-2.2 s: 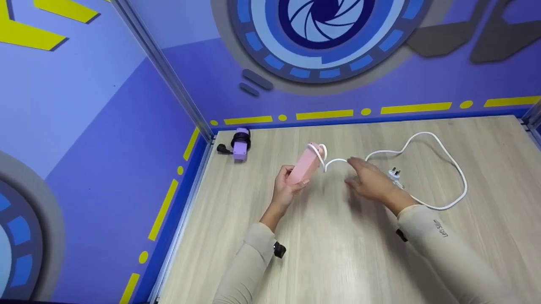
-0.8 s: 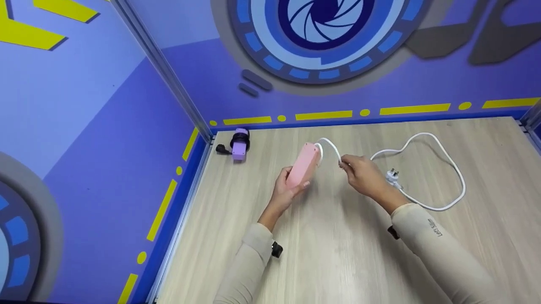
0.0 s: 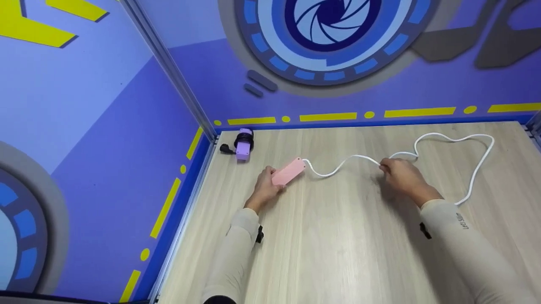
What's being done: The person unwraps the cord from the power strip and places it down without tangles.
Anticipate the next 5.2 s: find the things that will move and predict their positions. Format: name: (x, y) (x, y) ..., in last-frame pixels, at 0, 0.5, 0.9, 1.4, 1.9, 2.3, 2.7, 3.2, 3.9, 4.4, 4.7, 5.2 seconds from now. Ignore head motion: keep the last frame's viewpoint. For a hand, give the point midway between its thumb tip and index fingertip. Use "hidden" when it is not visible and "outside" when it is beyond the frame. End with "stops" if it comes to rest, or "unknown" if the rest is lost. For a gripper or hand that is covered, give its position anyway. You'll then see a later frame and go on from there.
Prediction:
pink power strip with white cord: (288, 172) (289, 166) (291, 164) (291, 165) (287, 167) (286, 167) (287, 167) (287, 168) (279, 162) (279, 156) stops
left hand: (284, 182) (285, 175) (286, 171) (302, 164) (385, 186) (402, 190) (389, 200) (327, 191) (295, 171) (292, 165) (293, 168) (293, 162)
right hand: (383, 171) (388, 168) (382, 166) (400, 160) (413, 165) (414, 168) (422, 174) (441, 181) (469, 185) (468, 185) (463, 187) (461, 180)

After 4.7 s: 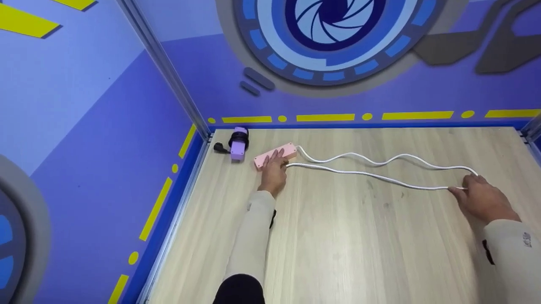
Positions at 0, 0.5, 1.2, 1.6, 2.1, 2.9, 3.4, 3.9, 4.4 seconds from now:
purple power strip with black cord: (238, 144) (238, 144) (238, 144) (238, 144) (238, 144) (238, 144) (238, 141) (231, 145) (228, 140)
left hand: (289, 169) (289, 163) (290, 163) (291, 167) (295, 171) (246, 156) (240, 152) (233, 157) (230, 153)
right hand: (459, 192) (457, 185) (455, 178) (450, 178) (424, 155) (409, 165) (418, 167) (416, 173) (417, 174)

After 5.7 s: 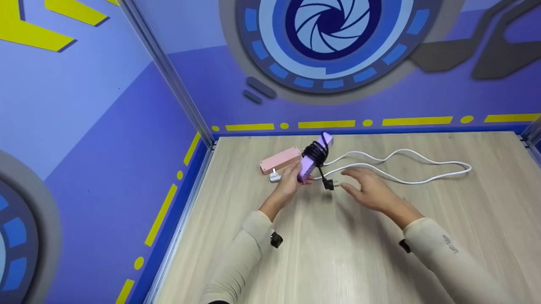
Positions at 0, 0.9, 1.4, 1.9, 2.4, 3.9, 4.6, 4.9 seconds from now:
purple power strip with black cord: (315, 155) (327, 164) (331, 175) (316, 174) (299, 171) (317, 174) (325, 180) (324, 181)
left hand: (307, 166) (318, 174) (317, 181) (302, 182) (290, 181) (304, 183) (316, 192) (318, 195)
right hand: (345, 181) (342, 188) (357, 173) (383, 178) (389, 205) (360, 200) (332, 201) (334, 204)

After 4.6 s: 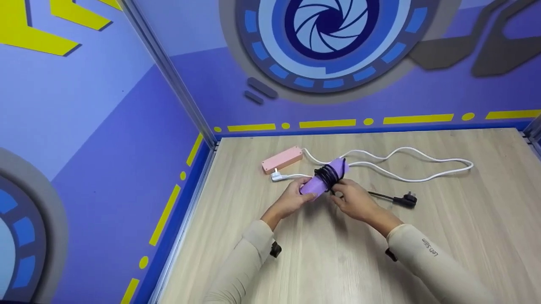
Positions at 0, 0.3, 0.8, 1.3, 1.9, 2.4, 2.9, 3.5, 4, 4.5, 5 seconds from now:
purple power strip with black cord: (325, 178) (325, 180) (323, 185) (324, 187) (321, 188) (299, 174) (295, 174) (297, 175) (307, 179) (312, 178) (312, 180)
left hand: (317, 190) (319, 193) (319, 195) (319, 197) (314, 197) (296, 187) (292, 187) (293, 189) (304, 191) (308, 191) (308, 192)
right hand: (333, 199) (335, 203) (339, 196) (341, 182) (351, 178) (359, 199) (354, 214) (352, 212) (336, 199) (324, 205) (326, 201)

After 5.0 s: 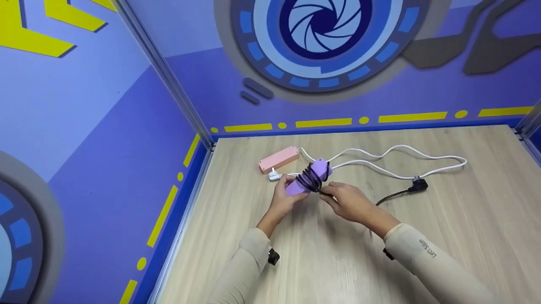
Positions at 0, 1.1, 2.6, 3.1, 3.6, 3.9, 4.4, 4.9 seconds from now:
purple power strip with black cord: (309, 178) (302, 177) (295, 174) (304, 174) (304, 174) (306, 174) (305, 174) (308, 177)
left hand: (305, 191) (299, 190) (293, 188) (301, 187) stops
right hand: (323, 199) (356, 193) (348, 187) (323, 194) (322, 200) (323, 200) (323, 194) (328, 186)

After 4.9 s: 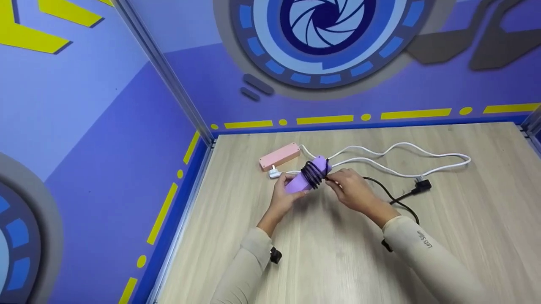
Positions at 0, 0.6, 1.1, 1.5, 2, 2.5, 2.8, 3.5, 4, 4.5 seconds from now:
right hand: (329, 184) (340, 172) (347, 172) (354, 184) (355, 199) (356, 202) (355, 202) (320, 194) (325, 198) (329, 194)

